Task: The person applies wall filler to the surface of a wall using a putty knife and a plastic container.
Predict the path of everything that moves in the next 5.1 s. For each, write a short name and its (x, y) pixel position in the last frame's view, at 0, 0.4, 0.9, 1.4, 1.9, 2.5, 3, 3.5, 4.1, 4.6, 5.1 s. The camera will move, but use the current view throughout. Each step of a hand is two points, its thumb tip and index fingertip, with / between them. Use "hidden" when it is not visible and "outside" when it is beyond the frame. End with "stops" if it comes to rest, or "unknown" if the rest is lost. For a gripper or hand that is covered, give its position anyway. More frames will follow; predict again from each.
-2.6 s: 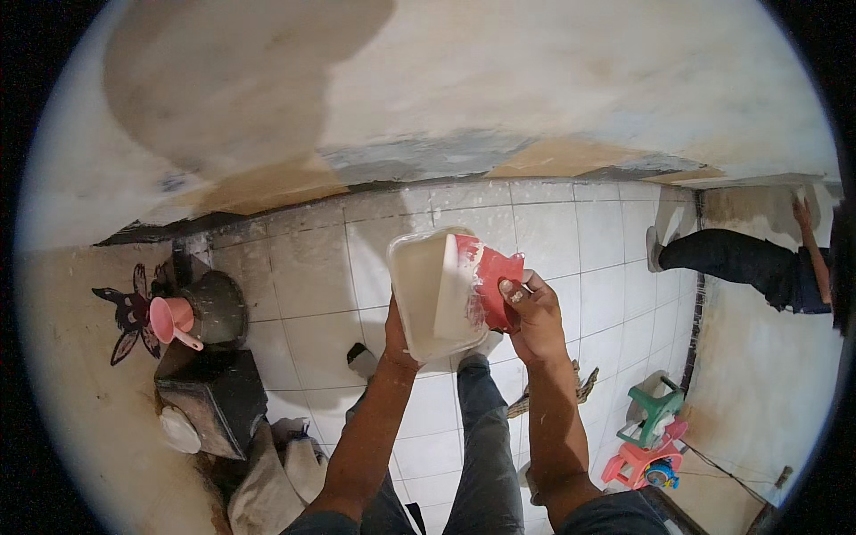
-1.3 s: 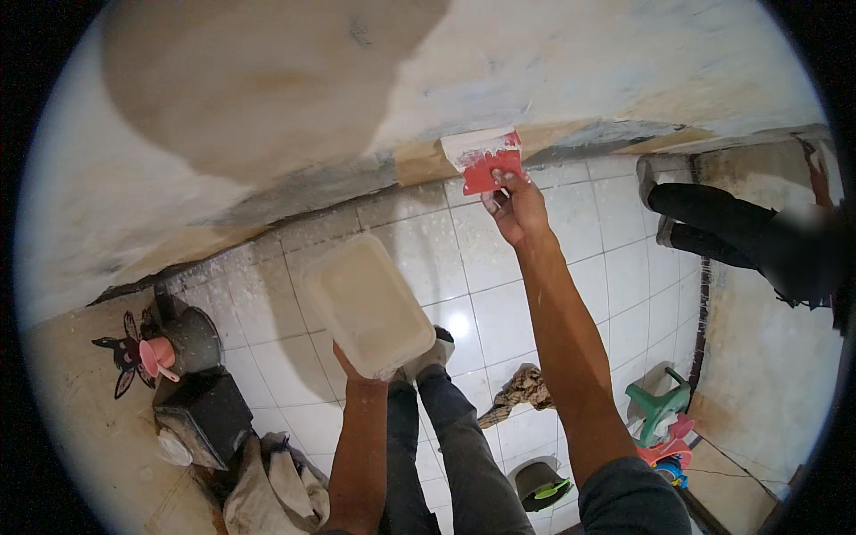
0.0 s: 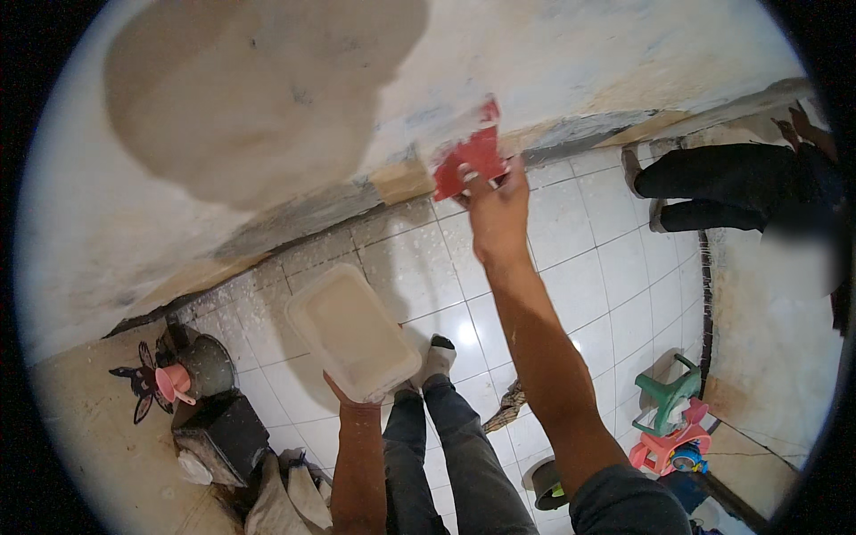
red putty knife: (464, 151) (465, 177) (359, 148) (493, 170) (369, 179) (427, 136) (454, 192) (321, 216) (379, 110) (497, 163) (415, 194)
white plastic filler container: (353, 333) (346, 337) (323, 355) (327, 358) (310, 369) (289, 379) (295, 379) (306, 379) (305, 384) (311, 392) (310, 404)
left hand: (319, 358)/(341, 315) (309, 359)/(333, 320) (291, 375)/(312, 331) (293, 375)/(313, 333) (281, 388)/(303, 345) (258, 390)/(284, 348) (266, 396)/(291, 353) (273, 395)/(296, 356) (272, 399)/(292, 357) (278, 408)/(296, 364) (284, 425)/(304, 373)
right hand: (469, 166)/(480, 154) (480, 187)/(485, 187) (345, 181)/(353, 179) (491, 182)/(501, 181) (364, 208)/(376, 195) (402, 151)/(414, 148) (453, 197)/(456, 194) (332, 232)/(340, 222) (359, 135)/(365, 130) (500, 148)/(501, 144) (405, 207)/(412, 201)

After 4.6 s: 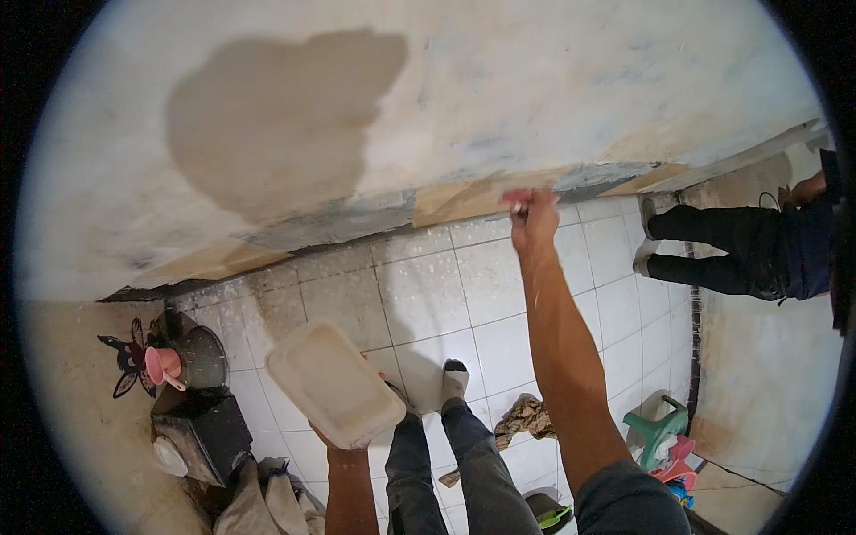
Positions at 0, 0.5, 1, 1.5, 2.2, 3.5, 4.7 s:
red putty knife: (523, 197) (464, 210) (389, 190) (625, 85) (576, 160) (361, 223) (459, 241)
white plastic filler container: (334, 385) (336, 395) (339, 395) (334, 397) (332, 403) (324, 413) (344, 399)
left hand: (299, 398)/(322, 357) (308, 413)/(333, 365) (305, 408)/(327, 365) (305, 417)/(329, 371) (299, 423)/(317, 376) (295, 421)/(320, 382) (308, 411)/(337, 373)
right hand: (527, 185)/(527, 181) (456, 219)/(461, 216) (401, 218)/(420, 215) (590, 114)/(603, 119) (568, 165)/(572, 172) (360, 234)/(368, 235) (453, 250)/(450, 253)

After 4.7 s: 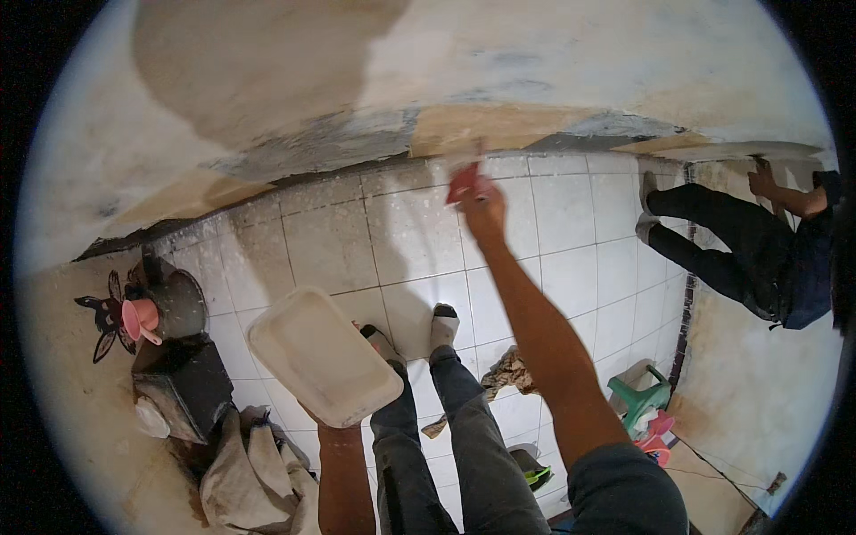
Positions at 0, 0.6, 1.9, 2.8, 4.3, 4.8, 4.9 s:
red putty knife: (465, 175) (413, 167) (483, 118) (310, 185) hidden hidden hidden
white plastic filler container: (324, 357) (317, 357) (356, 340) (329, 365) (287, 525) outside outside
left hand: (282, 371)/(315, 326) (281, 373)/(307, 325) (313, 365)/(335, 327) (303, 376)/(316, 346) (191, 517)/(217, 481) unknown
right hand: (458, 185)/(455, 187) (421, 185)/(420, 182) (419, 146)/(432, 144) (300, 214)/(307, 213) unknown

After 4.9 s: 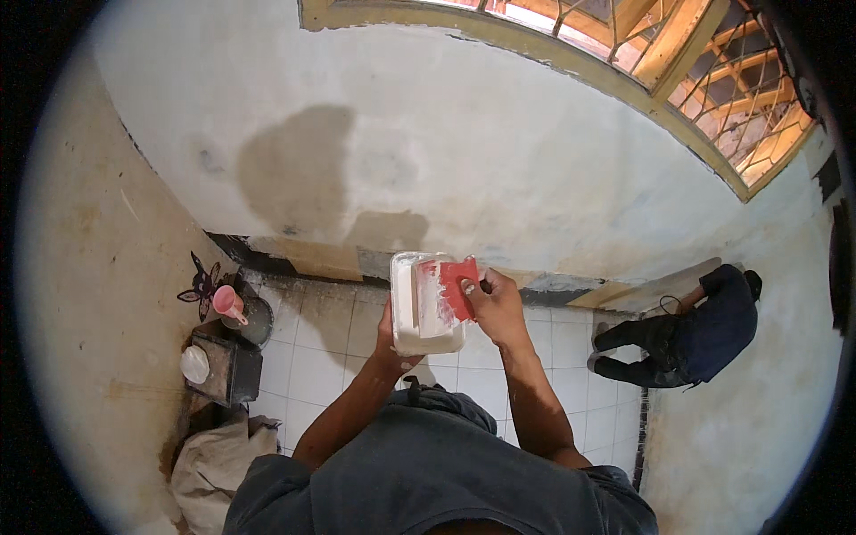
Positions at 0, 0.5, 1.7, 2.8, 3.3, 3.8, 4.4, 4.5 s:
red putty knife: (447, 294) (435, 299) (475, 292) (563, 270) (577, 241) (528, 228) (615, 146) (611, 136)
white plastic filler container: (424, 306) (429, 307) (432, 308) (470, 288) (446, 285) (430, 282) stops
left hand: (396, 294)/(425, 281) (405, 298)/(429, 284) (405, 297)/(433, 289) (443, 285)/(468, 277) (421, 289)/(439, 271) (413, 292)/(425, 273) (433, 300)/(435, 278) (435, 303)/(431, 279)
right hand: (467, 279)/(465, 287) (449, 291)/(451, 293) (501, 285)/(497, 295) (570, 283)/(568, 280) (574, 242)/(576, 239) (533, 235)/(533, 230) (609, 172)/(612, 170) (606, 161)/(608, 160)

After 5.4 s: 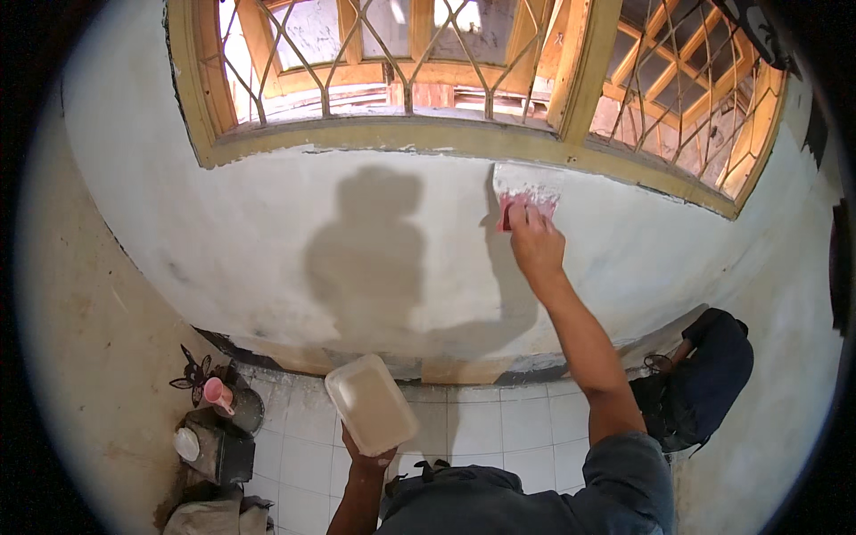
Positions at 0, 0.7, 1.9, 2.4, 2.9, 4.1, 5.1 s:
red putty knife: (527, 194) (534, 204) (321, 379) (283, 353) (275, 338) (246, 221) (246, 226)
white plastic filler container: (370, 405) (377, 409) (316, 389) (277, 375) (260, 353) (187, 335) (196, 340)
left hand: (344, 415)/(365, 396) (353, 415)/(374, 396) (290, 386)/(310, 367) (254, 369)/(275, 355) (236, 352)/(257, 336) (173, 338)/(185, 327) (176, 352)/(193, 344)
right hand: (515, 228)/(516, 225) (525, 232)/(527, 222) (328, 369)/(334, 364) (297, 337)/(300, 347) (288, 326)/(290, 327) (245, 243)/(238, 238) (242, 248)/(241, 241)

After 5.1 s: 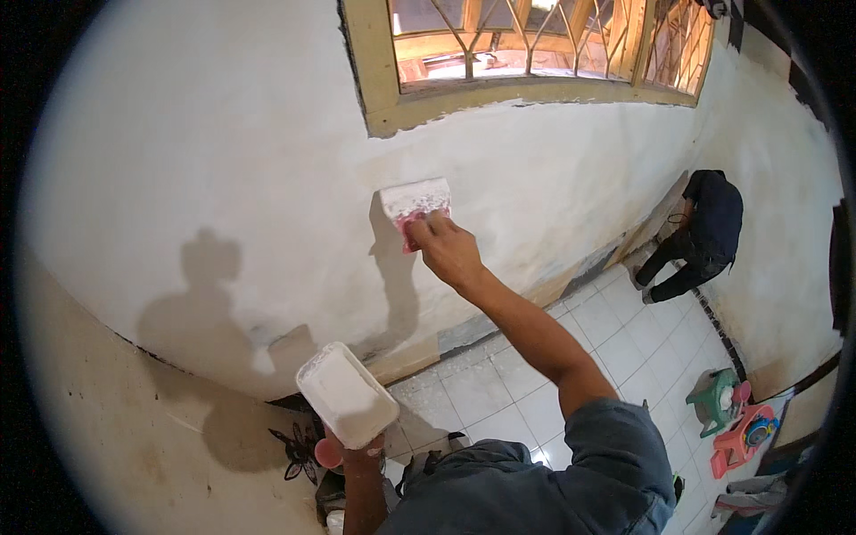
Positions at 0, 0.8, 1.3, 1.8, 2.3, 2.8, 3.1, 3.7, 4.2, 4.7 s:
red putty knife: (417, 209) (382, 216) (469, 179) (491, 178) (506, 190) (434, 187) (474, 156) (446, 229) (421, 284) (422, 350)
white plastic filler container: (346, 395) (337, 402) (339, 394) hidden hidden hidden hidden hidden (386, 375) (406, 365)
left hand: (329, 426)/(344, 402) (318, 422)/(333, 395) (316, 416)/(331, 391) unknown
right hand: (418, 236)/(419, 227) (382, 248)/(385, 245) (475, 212)/(474, 209) (487, 206)/(487, 205) (505, 215)/(505, 213) (449, 202)/(450, 193) (468, 192)/(467, 191) (456, 251)/(455, 246) (446, 284)/(439, 278) (424, 325)/(425, 332)

